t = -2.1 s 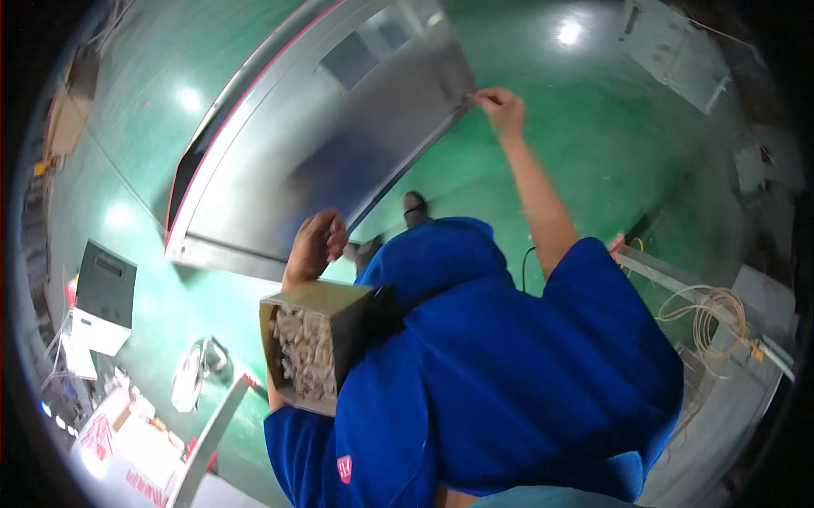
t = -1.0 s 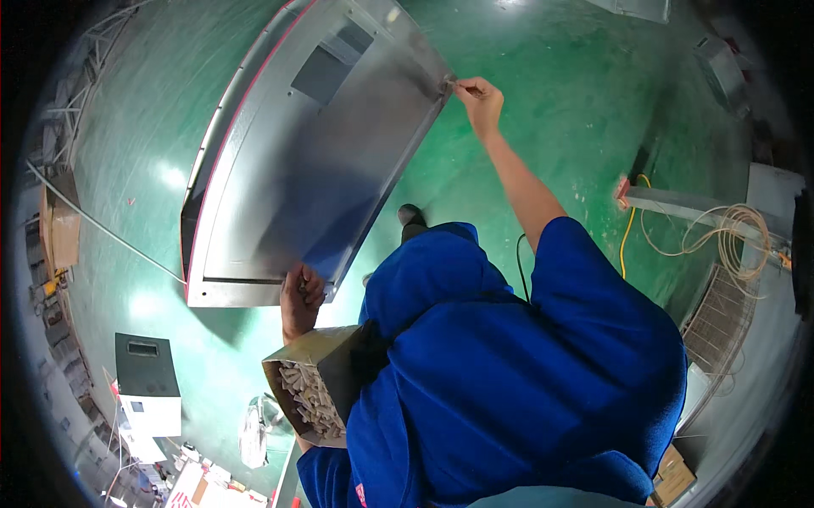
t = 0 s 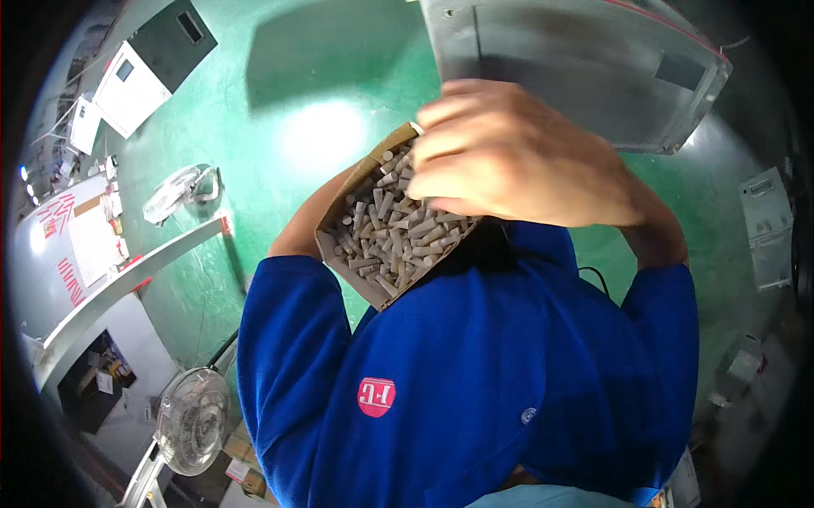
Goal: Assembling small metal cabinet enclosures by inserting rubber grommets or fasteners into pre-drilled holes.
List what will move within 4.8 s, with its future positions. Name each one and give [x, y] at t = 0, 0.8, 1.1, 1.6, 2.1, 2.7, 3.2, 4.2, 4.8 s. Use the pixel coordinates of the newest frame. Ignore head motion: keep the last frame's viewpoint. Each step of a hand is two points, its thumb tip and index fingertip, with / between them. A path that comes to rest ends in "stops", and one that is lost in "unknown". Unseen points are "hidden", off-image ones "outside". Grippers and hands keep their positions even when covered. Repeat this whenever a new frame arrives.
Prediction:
cardboard box of plugs: [397, 222] [405, 218] [401, 219] [418, 214] [432, 194] [410, 194] [421, 191] [432, 200] [425, 200]
handful of white plugs: hidden [498, 153] hidden hidden hidden [474, 107] [469, 110] [460, 116] hidden
left hand: [493, 124]/[485, 135] [521, 148]/[506, 159] [509, 135]/[494, 148] [504, 126]/[492, 140] [495, 105]/[485, 119] [493, 90]/[483, 108] [485, 90]/[477, 106] [470, 100]/[466, 115] [456, 101]/[453, 117]
right hand: [443, 189]/[432, 174] [568, 59]/[566, 46] [584, 43]/[584, 33] [584, 17]/[591, 7] [444, 131]/[428, 117] [500, 50]/[490, 41] [555, 78]/[554, 76] [591, 44]/[592, 45] [586, 27]/[592, 22]

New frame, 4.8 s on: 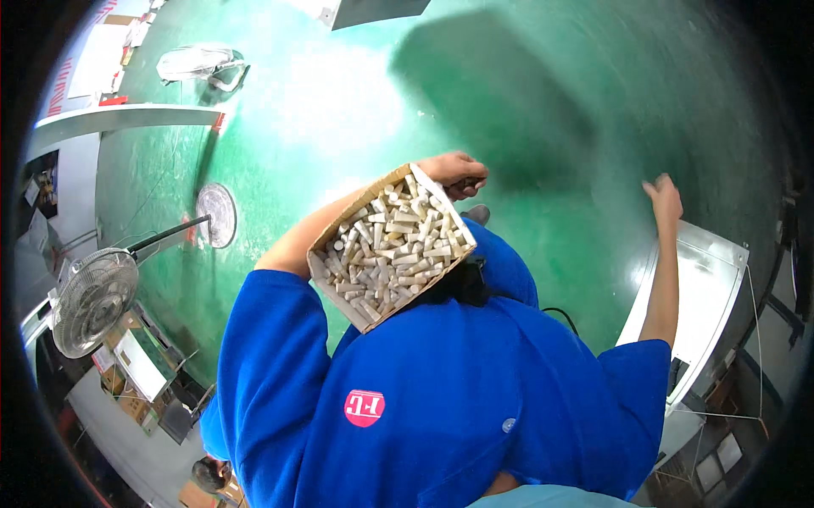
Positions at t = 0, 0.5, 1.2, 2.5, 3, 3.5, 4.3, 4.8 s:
cardboard box of plugs: [392, 246] [402, 241] [393, 243] [416, 218] [411, 250] [365, 277] [372, 271] [394, 247]
handful of white plugs: hidden hidden [452, 144] hidden hidden [413, 158] [412, 148] hidden
left hand: [489, 175]/[475, 187] [489, 164]/[477, 178] [470, 126]/[461, 143] [465, 119]/[463, 140] [460, 128]/[457, 151] [428, 131]/[422, 152] [425, 121]/[420, 144] [448, 123]/[441, 144]
right hand: [650, 185]/[659, 185] [422, 211]/[424, 197] outside [373, 193]/[374, 192] [376, 212]/[375, 207] [515, 91]/[504, 89] [600, 112]/[601, 111] [397, 147]/[385, 140]

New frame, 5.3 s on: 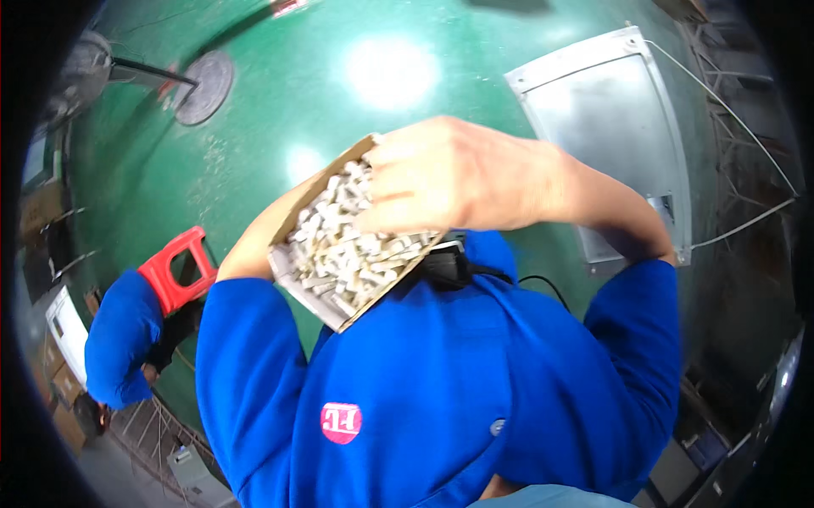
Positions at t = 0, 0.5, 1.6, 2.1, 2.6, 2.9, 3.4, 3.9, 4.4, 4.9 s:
cardboard box of plugs: [354, 237] [358, 240] [373, 220] [331, 205] [334, 203] [348, 197] [354, 186] [363, 177] [364, 186] [360, 204]
handful of white plugs: hidden hidden hidden [418, 134] hidden hidden hidden hidden [449, 204] [462, 209]
left hand: [468, 148]/[453, 162] [456, 141]/[445, 155] [447, 140]/[437, 151] [437, 117]/[423, 130] [446, 125]/[431, 139] [455, 124]/[442, 137] [475, 138]/[460, 149] [469, 175]/[454, 180] [470, 209]/[451, 211] [480, 209]/[477, 232]
right hand: [411, 210]/[394, 201] [527, 97]/[524, 95] [382, 152]/[378, 128] [525, 70]/[521, 56] [679, 130]/[678, 129] [687, 165]/[688, 161] [680, 286]/[683, 285] [592, 384]/[605, 386] [498, 273]/[507, 281] [468, 223]/[475, 217]

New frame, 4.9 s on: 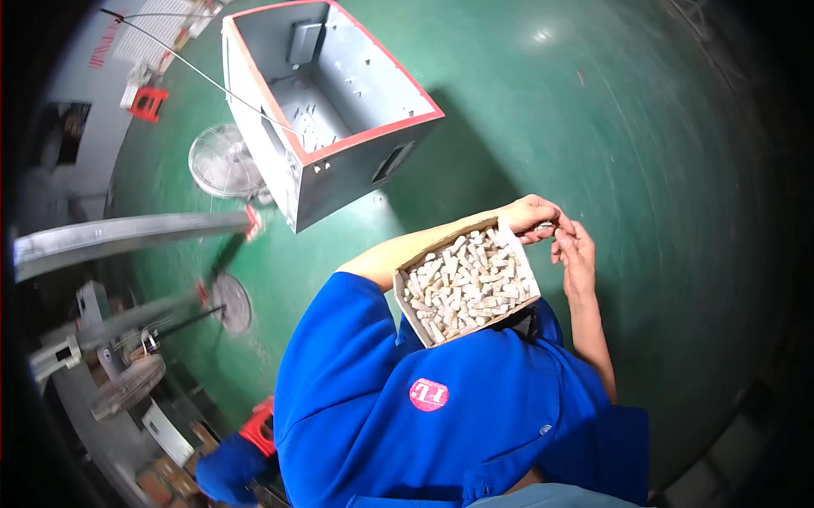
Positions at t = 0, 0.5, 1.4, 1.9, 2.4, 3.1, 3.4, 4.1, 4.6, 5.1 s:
cardboard box of plugs: [466, 281] [528, 270] [554, 204] [516, 271] [490, 295] [500, 327] [496, 325] [490, 330] [484, 310] [477, 301]
handful of white plugs: [544, 227] [546, 188] [542, 112] [497, 170] [502, 202] [474, 227] [460, 240] [441, 235] [449, 218] [440, 205]
left hand: [556, 217]/[566, 235] [583, 197]/[601, 203] [530, 90]/[546, 107] [480, 141]/[501, 155] [491, 175]/[507, 189] [456, 206]/[479, 211] [443, 213]/[459, 214] [419, 216]/[432, 212] [429, 199]/[441, 198] [428, 190]/[440, 191]
right hand: [557, 232]/[557, 227] [578, 210]/[578, 200] [538, 103]/[534, 101] [503, 156]/[494, 153] [505, 189]/[507, 186] [486, 208]/[477, 205] [471, 242]/[462, 243] [446, 230]/[441, 223] [453, 207]/[445, 205] [467, 104]/[459, 98]

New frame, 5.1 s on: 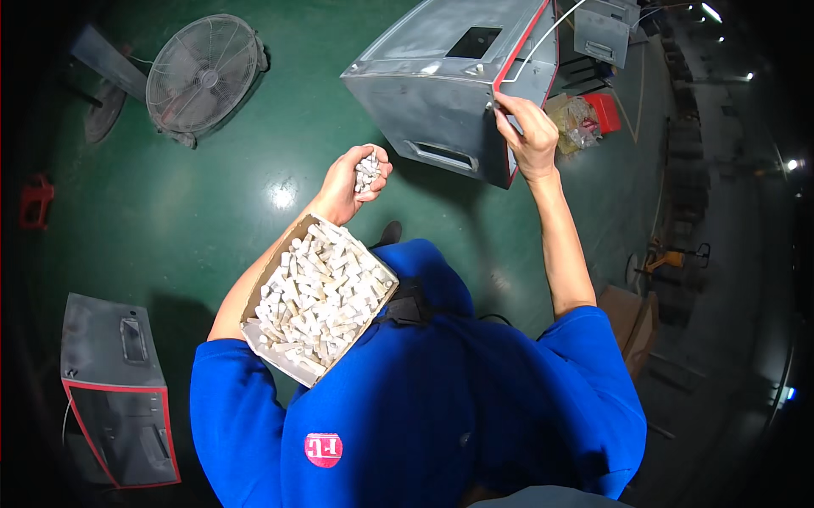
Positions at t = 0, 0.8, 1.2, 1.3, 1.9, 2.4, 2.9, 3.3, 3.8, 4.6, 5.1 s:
cardboard box of plugs: [319, 300] [320, 286] [324, 278] [325, 278] [359, 281] [444, 305] [463, 282] [446, 281] [470, 248] [547, 172] [546, 151]
handful of white plugs: [368, 173] [370, 163] [373, 158] [376, 158] [397, 161] [419, 192] [418, 203] [415, 200] [475, 186] [546, 118] [552, 106]
left hand: [370, 148]/[381, 159] [372, 140]/[382, 151] [376, 135]/[386, 147] [379, 135]/[388, 147] [399, 137]/[408, 149] [409, 172]/[423, 176] [407, 188]/[416, 191] [408, 186]/[417, 191] [476, 165]/[480, 176] [546, 106]/[550, 115] [555, 96]/[558, 103]
right hand: [499, 112]/[499, 98] [482, 111]/[488, 110] [491, 128]/[493, 125] [490, 128]/[493, 126] [499, 150]/[498, 142] [473, 154]/[476, 145] [412, 87]/[418, 90] [471, 154]/[469, 147] [469, 290]/[471, 286] [597, 166]/[590, 163] [595, 151]/[589, 147]

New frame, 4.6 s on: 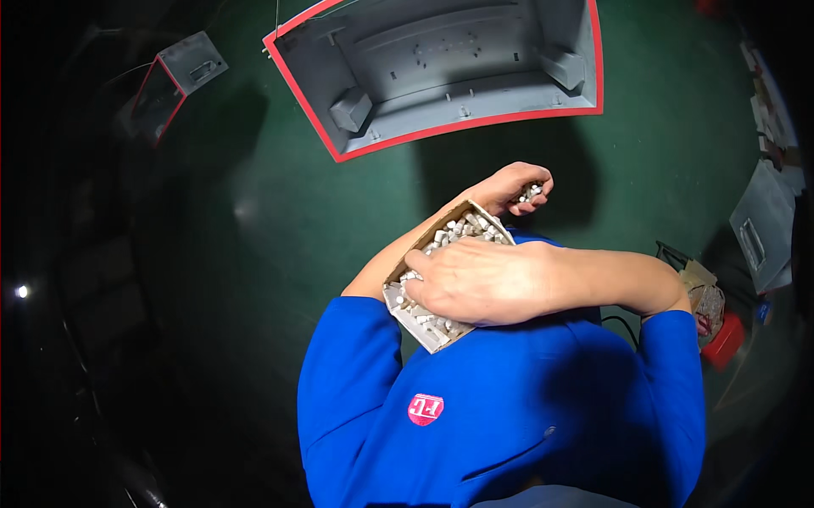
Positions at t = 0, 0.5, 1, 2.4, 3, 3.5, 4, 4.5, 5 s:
cardboard box of plugs: [445, 267] [501, 250] [577, 216] [691, 119] [624, 106] [660, 133] [655, 155] [638, 156] [644, 127]
handful of white plugs: [530, 193] [578, 194] [650, 165] [730, 161] [710, 154] [736, 169] [730, 153] [723, 137] [716, 123]
left hand: [547, 176]/[543, 194] [597, 181]/[593, 196] [667, 162]/[662, 174] [744, 167]/[728, 166] [730, 163]/[714, 166] [750, 176]/[740, 181] [750, 184]/[741, 189] [739, 150]/[728, 158] [718, 103]/[711, 110]
right hand: [442, 304]/[437, 285] [509, 292]/[504, 273] [594, 199]/[603, 180] [765, 116]/[753, 78] [700, 122]/[705, 132] unknown

